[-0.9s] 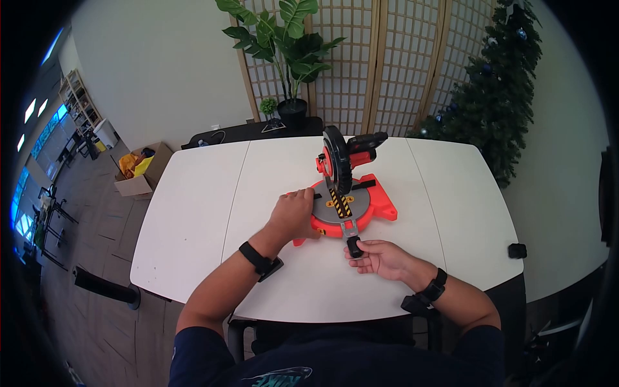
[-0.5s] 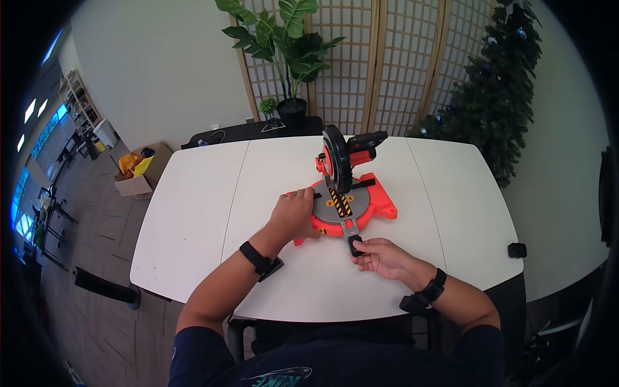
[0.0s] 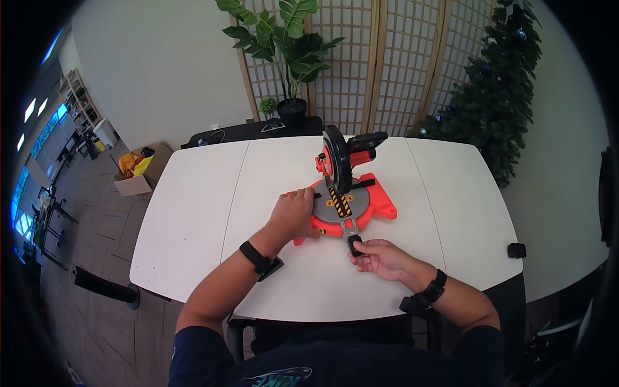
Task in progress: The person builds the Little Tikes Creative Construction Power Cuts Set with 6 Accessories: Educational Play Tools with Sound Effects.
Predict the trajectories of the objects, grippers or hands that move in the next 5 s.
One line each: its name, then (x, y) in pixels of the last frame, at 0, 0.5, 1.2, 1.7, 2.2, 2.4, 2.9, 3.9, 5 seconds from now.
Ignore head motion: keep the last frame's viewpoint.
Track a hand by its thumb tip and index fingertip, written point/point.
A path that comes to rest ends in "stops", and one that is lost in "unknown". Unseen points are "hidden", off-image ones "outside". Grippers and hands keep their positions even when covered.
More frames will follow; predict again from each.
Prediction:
orange and black toy miter saw: (343, 195) (343, 195) (343, 196) (342, 198) (340, 200) (338, 199) (337, 203) (340, 220) (339, 224)
left hand: (315, 230)/(309, 194) (315, 230)/(309, 194) (313, 232)/(309, 194) (309, 232)/(308, 192) (307, 232)/(309, 193) (306, 232)/(308, 192) (303, 235)/(301, 188) (300, 250)/(302, 201) (302, 254)/(303, 206)
right hand: (356, 239)/(351, 248) (360, 237)/(352, 245) (375, 216)/(383, 187) (374, 220)/(370, 176) (373, 219)/(364, 177) (373, 218)/(363, 176) (372, 224)/(364, 184) (373, 246)/(364, 204) (370, 251)/(363, 207)

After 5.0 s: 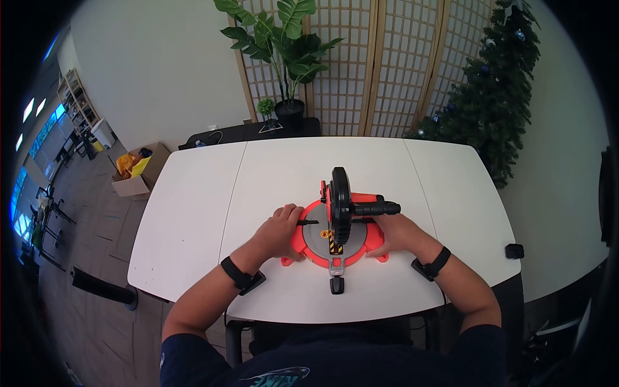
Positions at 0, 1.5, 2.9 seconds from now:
small black device: (515, 252) (515, 252) (507, 220)
left hand: (301, 256)/(301, 209) (192, 245)/(182, 222) (170, 242)/(162, 247)
right hand: (369, 253)/(361, 209) (498, 229)/(499, 222) (504, 226)/(511, 211)

